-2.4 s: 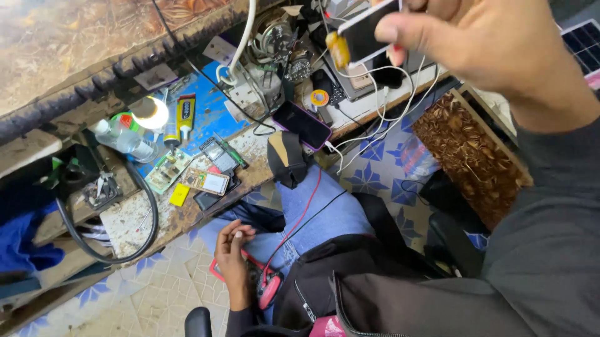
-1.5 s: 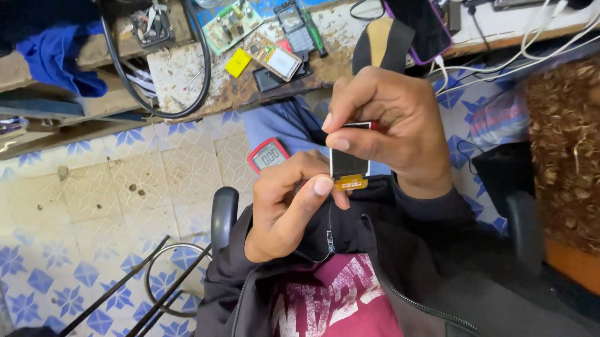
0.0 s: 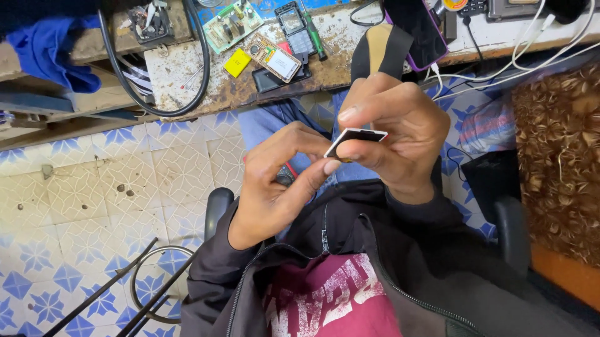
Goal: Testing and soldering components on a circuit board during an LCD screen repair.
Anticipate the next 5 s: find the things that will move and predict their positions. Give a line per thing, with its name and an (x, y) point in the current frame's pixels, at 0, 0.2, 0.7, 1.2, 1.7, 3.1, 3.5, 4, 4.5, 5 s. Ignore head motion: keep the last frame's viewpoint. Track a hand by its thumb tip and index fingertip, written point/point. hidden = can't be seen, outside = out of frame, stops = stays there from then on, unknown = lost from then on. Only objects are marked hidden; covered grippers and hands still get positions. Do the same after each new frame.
small LCD screen with orange ribbon: (356, 141) (325, 129) (319, 120) (325, 119) (320, 130) (315, 165) (317, 164) (326, 166) (378, 124) (346, 99)
left hand: (334, 161)/(334, 159) (312, 150)/(309, 156) (306, 145)/(304, 154) (312, 147)/(311, 152) (301, 138)/(303, 129) (274, 144)/(260, 157) (271, 148)/(280, 157) (279, 148)/(269, 166) (237, 134)/(229, 140) (273, 113)/(271, 105)
right hand: (345, 150)/(350, 118) (341, 137)/(342, 93) (351, 117)/(345, 76) (338, 113)/(343, 72) (341, 127)/(340, 109) (333, 169)/(333, 169) (335, 170)/(336, 168) (348, 168)/(351, 167) (394, 132)/(399, 125) (349, 98)/(351, 93)

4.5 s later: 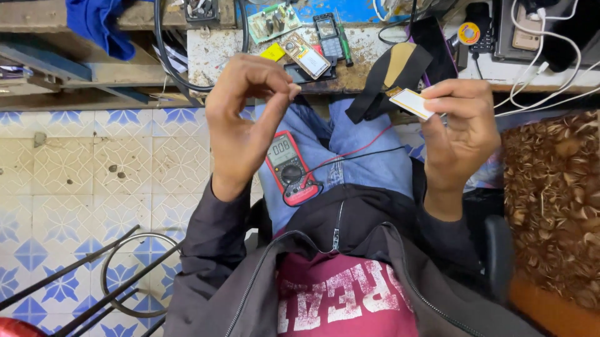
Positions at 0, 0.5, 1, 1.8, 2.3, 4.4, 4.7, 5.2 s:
small LCD screen with orange ribbon: (412, 103) (370, 96) (363, 61) (361, 52) stops
phone body with exposed circuit board: (305, 55) (305, 55) (310, 55) (288, 41) (276, 62) (298, 67) (297, 62) (293, 62)
black phone back cover: (306, 74) (306, 74) (306, 74) (309, 61) (311, 45) (324, 37) stops
phone front casing with keypad: (328, 36) (328, 36) (328, 36) (326, 24) (331, 17) hidden hidden outside
red phone battery: (317, 50) (317, 50) (317, 50) (311, 48) (320, 31) (320, 16) stops
jar of yellow flux paste: hidden hidden hidden hidden hidden hidden outside (279, 58)
green jar lid: hidden hidden hidden hidden hidden hidden outside (276, 49)
left hand: (294, 85)/(287, 88) (299, 101)/(298, 93) (333, 67)/(321, 51) (291, 63)/(296, 43) (273, 83)/(277, 57) (291, 75)/(294, 61) (287, 67)/(288, 53) (286, 71)/(248, 35)
right hand: (428, 107)/(428, 106) (373, 96)/(376, 91) (368, 62)/(362, 63) (306, 81)/(307, 54) (315, 61)/(313, 50) unknown

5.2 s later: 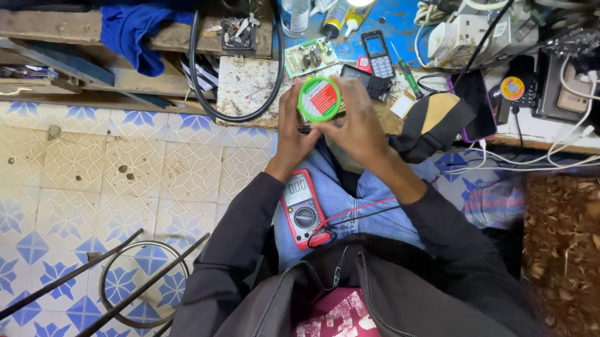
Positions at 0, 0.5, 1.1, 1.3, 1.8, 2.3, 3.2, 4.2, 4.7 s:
jar of yellow flux paste: (320, 105) (302, 134) (308, 136) (310, 132) (308, 126) (296, 120) (320, 133) (315, 129) (314, 129)
green jar lid: (320, 99) (300, 131) (308, 134) (309, 129) (345, 111) (369, 106) stops
thin wooden stick: hidden hidden hidden hidden (304, 117) (304, 117) (319, 127) stops
left hand: (324, 116)/(291, 81) (322, 147)/(292, 110) (322, 146)/(302, 114) (319, 141)/(297, 110) (325, 135)/(300, 105) (318, 128)/(287, 100) (332, 142)/(317, 108) (329, 141)/(309, 106) (328, 141)/(307, 107)
right hand: (311, 123)/(330, 73) (295, 154)/(311, 109) (299, 152)/(312, 106) (298, 148)/(319, 102) (358, 110)/(360, 94) (378, 123)/(372, 114) (328, 122)/(325, 121) (335, 127)/(333, 127) (336, 127)/(332, 127)

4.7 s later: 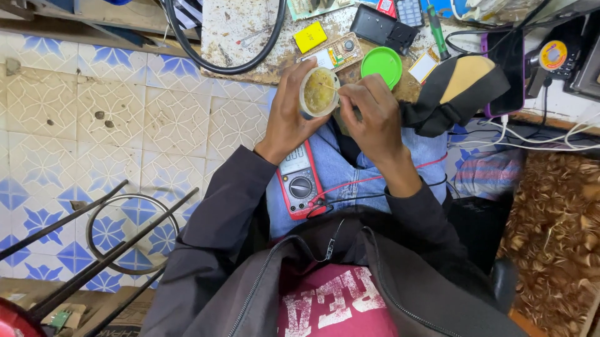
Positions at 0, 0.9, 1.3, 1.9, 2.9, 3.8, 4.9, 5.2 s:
jar of yellow flux paste: (320, 92) (320, 94) (317, 91) (259, 67) (219, 24) (230, 19) stops
thin wooden stick: (330, 88) (329, 90) (328, 93) (359, 72) (367, 68) (352, 61) (342, 63) (344, 63)
left hand: (334, 107)/(314, 63) (335, 107)/(316, 63) (333, 105)/(310, 63) (291, 81)/(243, 46) (238, 32)/(193, 15) (338, 69)/(325, 44) (334, 70)/(323, 46) (332, 71)/(323, 46)
right hand: (346, 91)/(342, 92) (346, 93)/(339, 94) (349, 95)/(342, 98) (376, 77)/(373, 79) (381, 74)/(377, 76) (364, 66)/(362, 68) (350, 71)/(349, 76) (353, 72)/(350, 77)

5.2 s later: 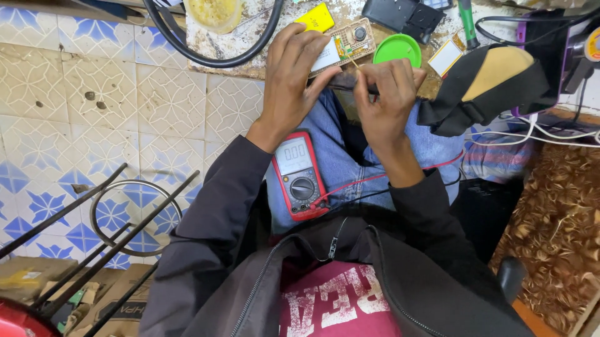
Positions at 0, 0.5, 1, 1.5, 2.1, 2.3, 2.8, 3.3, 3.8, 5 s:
right hand: (363, 68)/(360, 75) (361, 70)/(357, 69) (354, 73)/(352, 75) (358, 74)/(353, 75) (364, 77)/(363, 57) (360, 78)/(357, 59) (357, 79)/(350, 65) (351, 74)/(349, 69) (352, 71)/(352, 71) (351, 67)/(350, 65)

